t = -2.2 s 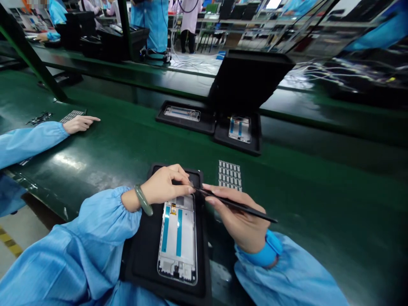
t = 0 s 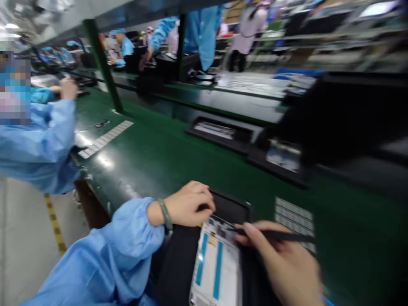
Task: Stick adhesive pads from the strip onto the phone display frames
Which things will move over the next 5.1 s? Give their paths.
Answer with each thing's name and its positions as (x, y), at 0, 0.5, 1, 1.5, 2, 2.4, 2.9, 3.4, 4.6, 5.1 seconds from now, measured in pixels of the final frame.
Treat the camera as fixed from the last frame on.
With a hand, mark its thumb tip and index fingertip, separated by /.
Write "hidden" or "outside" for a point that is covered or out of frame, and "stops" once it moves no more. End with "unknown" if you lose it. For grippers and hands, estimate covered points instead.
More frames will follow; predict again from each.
black tweezers: hidden (267, 232) (264, 227) (257, 228) (254, 229) (257, 230) (259, 230) (252, 234) (255, 229) (251, 230)
small adhesive pad: hidden (224, 229) (223, 221) (220, 223) (219, 223) hidden hidden hidden hidden hidden
left hand: (212, 215)/(213, 216) (207, 240)/(213, 221) (207, 243)/(208, 230) (208, 242)/(210, 230) (210, 257)/(213, 232) (214, 259)/(220, 233) (215, 259)/(221, 231) stops

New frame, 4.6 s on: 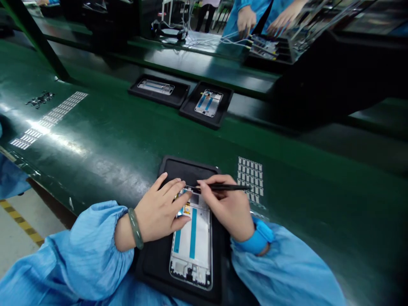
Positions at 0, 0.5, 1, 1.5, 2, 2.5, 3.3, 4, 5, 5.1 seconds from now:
black tweezers: (221, 187) (217, 188) (221, 185) (215, 186) (222, 182) (218, 185) hidden hidden (320, 196) (313, 193)
black tray with phone display frame: (186, 229) (186, 229) (186, 229) (186, 229) (186, 229) (186, 229) (189, 232) (320, 126) (350, 126) (350, 126)
black tray with phone display frame: (207, 104) (207, 104) (207, 104) (207, 104) (207, 104) (207, 104) (207, 104) (184, 96) (184, 165) (183, 187)
left hand: (190, 219)/(191, 194) (190, 219)/(192, 194) (189, 219)/(191, 194) (189, 218)/(192, 194) (189, 217)/(192, 194) (188, 217)/(192, 194) (187, 217)/(194, 198) (175, 117)/(179, 110) (183, 205)/(183, 203) (188, 239)/(187, 234)
right hand: (201, 184)/(202, 183) (199, 184)/(201, 182) (202, 183)/(204, 182) (200, 182)/(201, 183) (201, 181)/(204, 180) (202, 182)/(203, 183) (233, 210)/(214, 206) (307, 162)/(299, 150) (298, 189)/(291, 185) (292, 187)/(290, 187)

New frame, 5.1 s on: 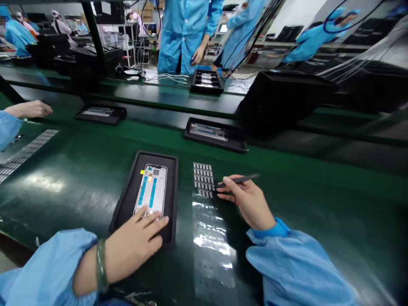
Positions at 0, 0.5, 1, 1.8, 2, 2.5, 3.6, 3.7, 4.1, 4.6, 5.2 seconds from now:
black tweezers: (237, 180) (231, 186) (236, 189) (234, 189) (237, 187) (230, 180) (193, 173) (187, 173) (178, 171) stops
black tray with phone display frame: (147, 196) (156, 219) stops
small adhesive pad: hidden hidden hidden (218, 195) (217, 192) (201, 186) (169, 182) (165, 182) (160, 180) (160, 180) hidden
left hand: (159, 245)/(158, 241) (202, 213)/(202, 195) (214, 203)/(215, 195) (212, 201)/(215, 191) (213, 202)/(217, 180) (197, 185)/(197, 190) (166, 185)/(163, 187) (160, 190)/(158, 185) (154, 206)/(154, 192) (154, 205)/(154, 192) (159, 201)/(161, 186)
right hand: (224, 178)/(227, 179) (219, 182)/(227, 185) (224, 182)/(231, 186) (222, 183)/(229, 186) (226, 182)/(233, 186) (214, 175)/(222, 177) (178, 172)/(185, 171) (174, 172)/(180, 172) (165, 171)/(171, 170) stops

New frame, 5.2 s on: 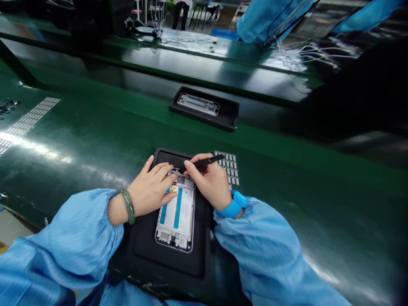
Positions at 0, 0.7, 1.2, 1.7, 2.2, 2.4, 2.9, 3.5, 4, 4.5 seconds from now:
black tweezers: (202, 162) (199, 165) (199, 166) (199, 167) (197, 165) (195, 164) (199, 164) (197, 164) (192, 162) (196, 161)
right hand: (186, 163)/(191, 161) (184, 165)/(187, 164) (185, 165)/(188, 165) (185, 166)/(186, 166) (185, 164)/(185, 164) (184, 164)/(184, 164) (184, 164)/(188, 163) (183, 164)/(184, 163) (180, 163)/(181, 163) (184, 162)/(185, 162)

